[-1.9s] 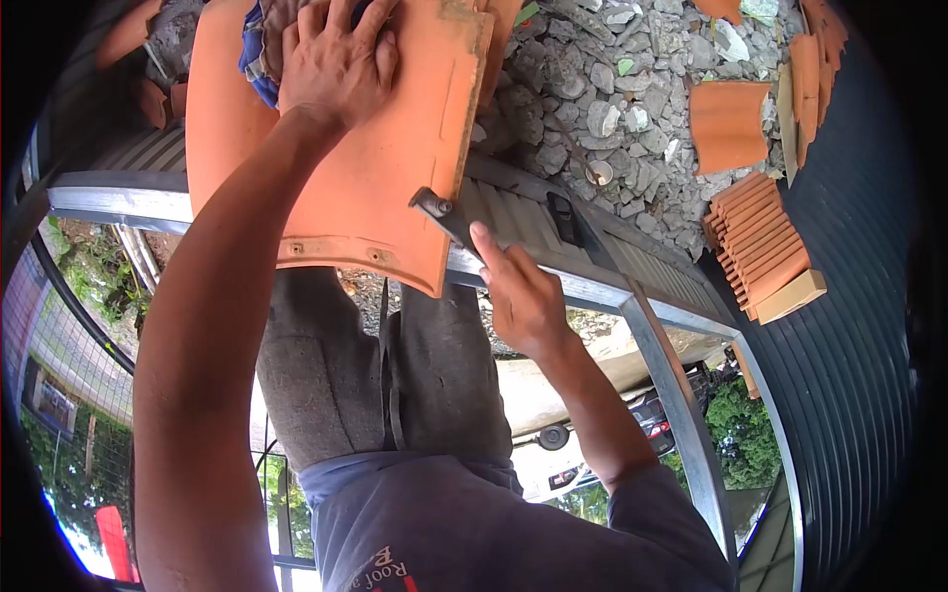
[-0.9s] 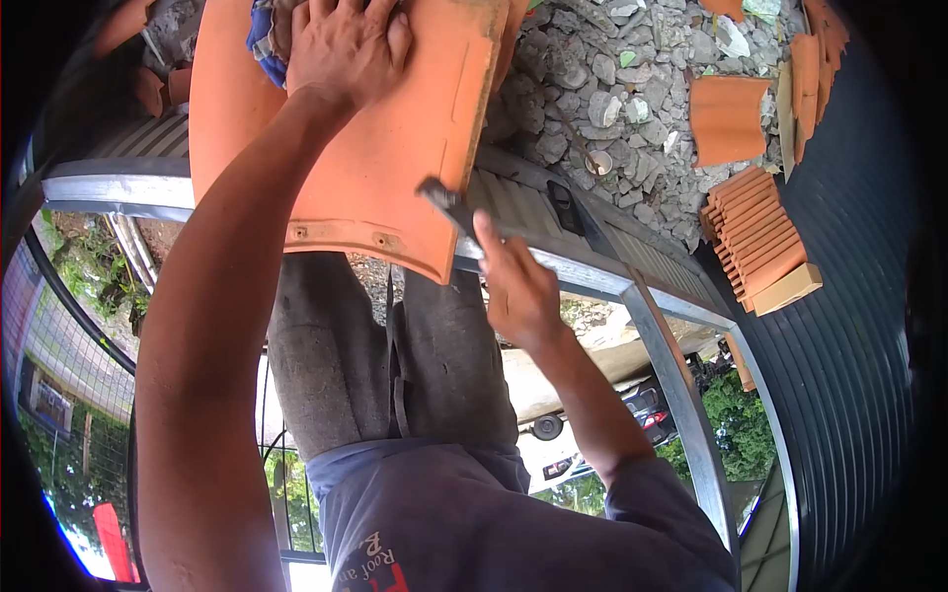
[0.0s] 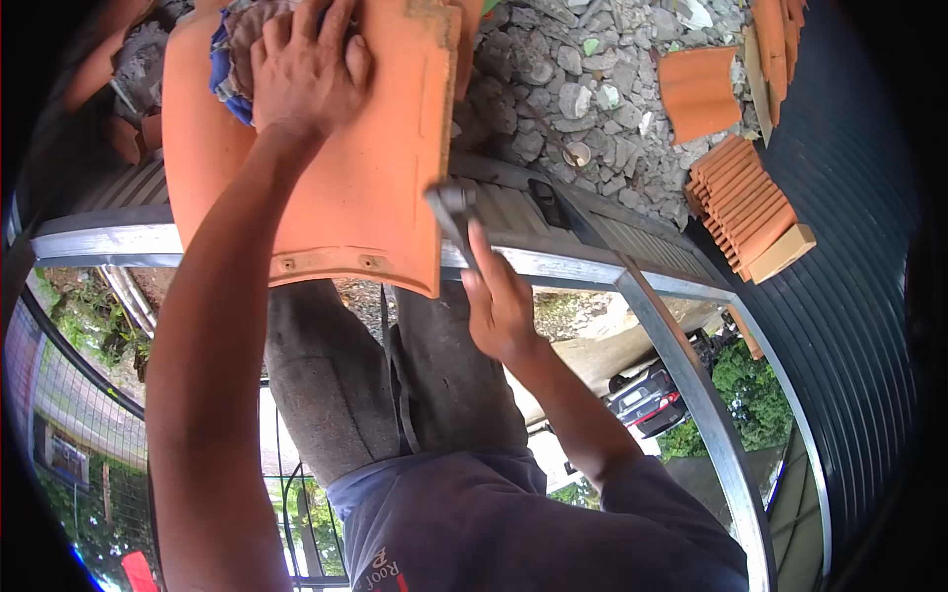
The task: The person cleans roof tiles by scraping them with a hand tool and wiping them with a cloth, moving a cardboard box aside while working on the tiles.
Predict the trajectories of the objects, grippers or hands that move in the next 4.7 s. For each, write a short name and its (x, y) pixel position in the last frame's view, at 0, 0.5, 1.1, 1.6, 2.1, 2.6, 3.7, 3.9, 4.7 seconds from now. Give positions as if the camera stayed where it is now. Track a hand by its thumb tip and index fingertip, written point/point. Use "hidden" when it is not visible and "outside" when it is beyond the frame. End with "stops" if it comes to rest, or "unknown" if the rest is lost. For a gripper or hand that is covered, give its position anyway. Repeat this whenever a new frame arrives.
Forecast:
dark metal scraping tool: (456, 222) (490, 37) (488, 220) (491, 215) (501, 196) (526, 196) outside (504, 78) outside
blue patterned cloth: (246, 53) (251, 34) (263, 40) (265, 34) (261, 45) (250, 71) (279, 43) (286, 37) (282, 35)
left hand: (355, 34)/outside (356, 44)/(354, 1) (360, 54)/(342, 3) (368, 50)/(365, 1) (360, 49)/(361, 2) (357, 50)/(354, 3) (356, 50)/(346, 23) stops
right hand: (468, 266)/(476, 216) (507, 83)/(514, 51) (497, 238)/(507, 211) (491, 229)/(498, 206) (502, 213)/(509, 188) (513, 223)/(522, 202) (488, 33)/(501, 40) (521, 99)/(526, 95) (485, 15)/(501, 10)

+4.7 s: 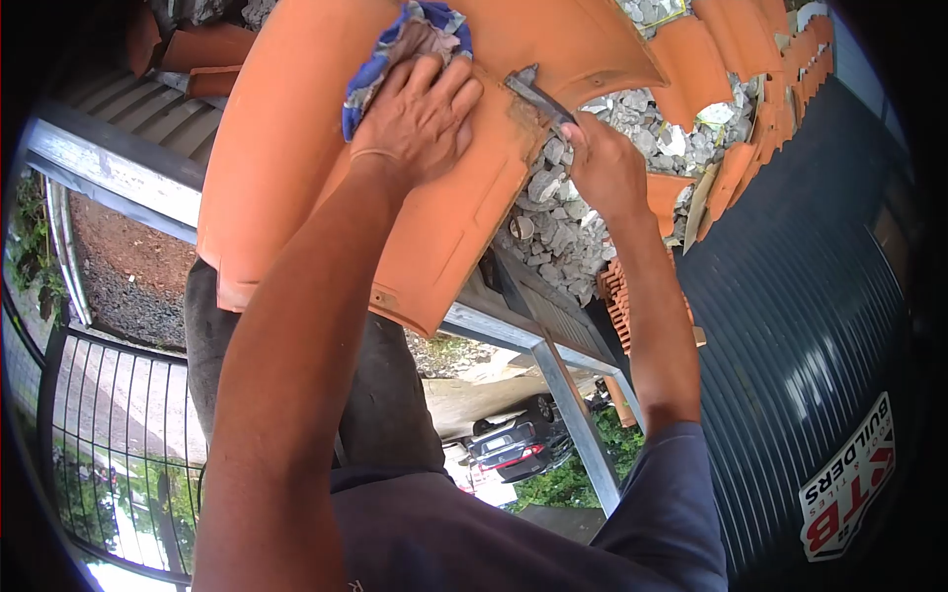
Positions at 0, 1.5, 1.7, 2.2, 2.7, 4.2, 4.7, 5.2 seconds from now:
dark metal scraping tool: (542, 102) (523, 84) (595, 206) (500, 268) (496, 261) (483, 257) (488, 261) (488, 264)
blue patterned cloth: (403, 49) (361, 85) (353, 97) (369, 65) (561, 135) (527, 75) (367, 297) (441, 286)
left hand: (463, 113)/(464, 83) (459, 118)/(460, 79) (465, 114)/(470, 54) (453, 86)/(472, 41) (590, 138)/(585, 116) (520, 103)/(521, 73) (349, 325)/(365, 290) (424, 309)/(418, 269)
right hand: (564, 138)/(575, 138) (547, 121)/(552, 115) (566, 221)/(563, 220) (494, 284)/(503, 279) (495, 285)/(504, 280) (485, 284)/(495, 274) stops

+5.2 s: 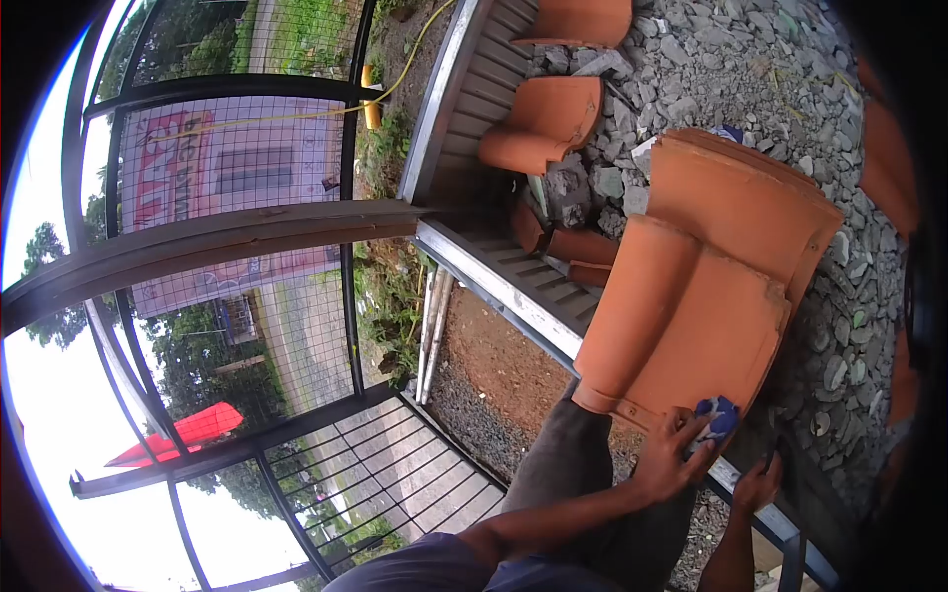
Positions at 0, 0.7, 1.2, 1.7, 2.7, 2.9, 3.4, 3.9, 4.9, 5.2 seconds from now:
blue patterned cloth: (714, 420) (676, 451) (658, 429) (515, 416) (649, 358) (697, 275) (606, 354) (635, 249) (588, 369) (574, 434)
left hand: (700, 437)/(701, 406) (656, 462)/(663, 444) (652, 441)/(649, 431) (504, 400)/(517, 399) (633, 365)/(642, 341) (691, 285)/(698, 263) (602, 369)/(587, 341) (628, 236)/(616, 245) (588, 379)/(574, 358) (577, 421)/(564, 419)

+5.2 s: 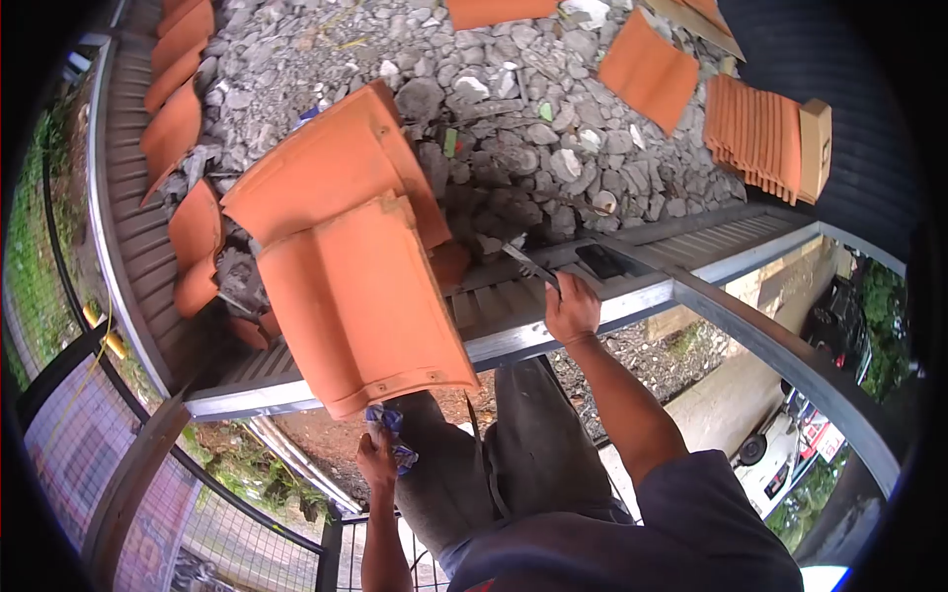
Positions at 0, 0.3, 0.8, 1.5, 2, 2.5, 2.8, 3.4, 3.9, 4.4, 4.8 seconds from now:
dark metal scraping tool: (533, 266) (528, 265) (531, 263) (626, 376) (634, 481) (685, 489) (746, 447) (817, 351) (824, 341) (849, 240) (846, 222)
blue patterned cloth: (391, 437) (443, 430) (437, 442) (411, 504) (467, 516) (636, 507) (723, 443) (804, 362) (812, 335) (843, 251) (841, 237)
left hand: (377, 428)/(375, 434) (439, 442)/(429, 427) (440, 463)/(422, 457) (406, 505)/(396, 514) (457, 528)/(445, 501) (654, 499)/(642, 495) (734, 442)/(730, 425) (812, 336)/(804, 331) (824, 187)/(808, 183) (821, 169)/(800, 169) (825, 177)/(803, 173)
right hand: (549, 286)/(557, 275) (550, 286)/(558, 278) (549, 286)/(558, 285) (629, 403)/(633, 387) (623, 490)/(618, 489) (676, 490)/(670, 491) (740, 449)/(733, 452) (808, 372)/(806, 363) (820, 339)/(816, 334) (849, 248)/(843, 246) (847, 232)/(842, 232)

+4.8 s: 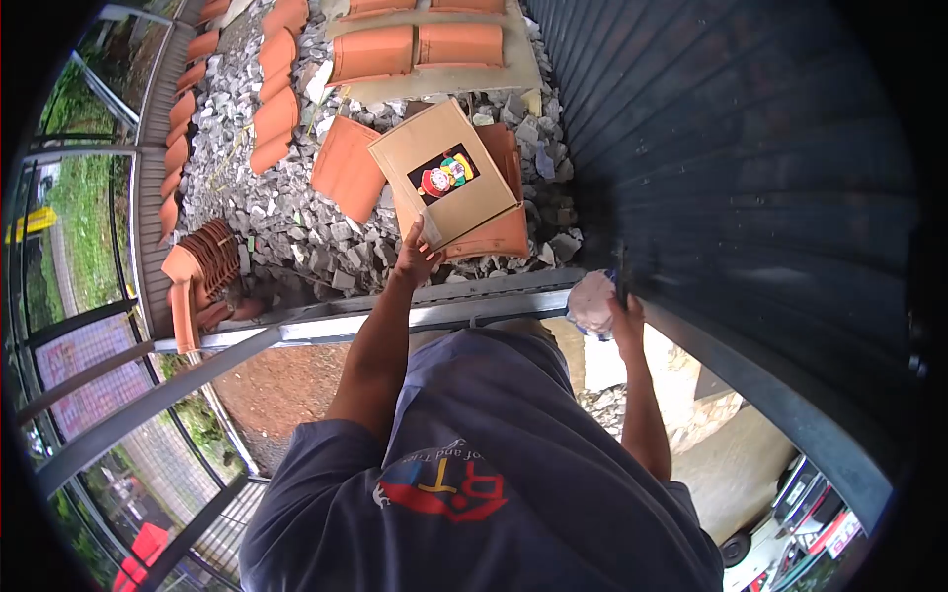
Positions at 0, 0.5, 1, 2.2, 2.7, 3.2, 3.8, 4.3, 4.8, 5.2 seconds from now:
dark metal scraping tool: (622, 275) (604, 286) (560, 349) (579, 184) (561, 185) (541, 244) (472, 144) (489, 122) (484, 121) (484, 127)
blue patterned cloth: (592, 303) (576, 312) (521, 406) (552, 219) (505, 192) (468, 153) (405, 139) (386, 160) stops
cardboard box with colorful sticker: (443, 173) (448, 170) (508, 255) (556, 163) stops
left hand: (414, 217)/(429, 221) (435, 225)/(438, 223) (422, 336)/(446, 311) (443, 185)/(387, 168) (445, 198)/(416, 163) (467, 159)/(462, 132) (411, 141)/(377, 144) (382, 166)/(379, 169) stops
right hand: (610, 294)/(613, 294) (587, 317)/(596, 316) (538, 372)/(546, 356) (562, 190)/(581, 194) (537, 186)/(532, 190) (526, 247)/(527, 252) (471, 163)/(476, 151) (484, 146)/(488, 122) (477, 143)/(481, 125) (471, 152)/(479, 134)

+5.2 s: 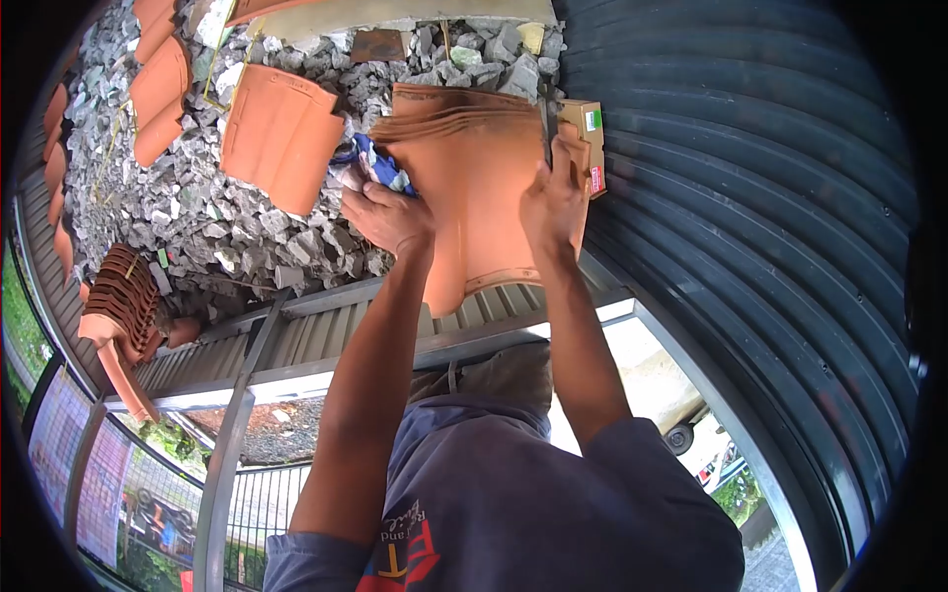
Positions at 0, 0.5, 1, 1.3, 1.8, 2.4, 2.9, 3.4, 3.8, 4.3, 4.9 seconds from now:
dark metal scraping tool: (547, 130) (515, 137) (510, 111) (493, 180) (496, 142) (480, 103) (480, 143) (564, 258) (587, 235) (540, 285) (528, 278)
blue patterned cloth: (373, 166) (372, 164) (372, 160) (371, 160) (371, 161) (369, 156) (370, 152) (396, 174) hidden hidden hidden
left hand: (366, 182)/(354, 183) (368, 183)/(356, 183) (368, 179)/(349, 177) (368, 176)/(351, 177) (367, 178)/(351, 176) (369, 176)/(356, 176) (370, 174)/(355, 174) (409, 150)/(346, 156) (438, 161)/(364, 152) (440, 157)/(375, 150) (448, 153)/(381, 147)
right hand: (523, 170)/(536, 139) (515, 165)/(518, 145) (503, 143)/(518, 114) (486, 219)/(503, 180) (491, 181)/(503, 149) (486, 166)/(497, 130) (485, 190)/(490, 155) (566, 281)/(573, 264) (590, 254)/(595, 238) (545, 304)/(552, 290) (516, 301)/(524, 295)

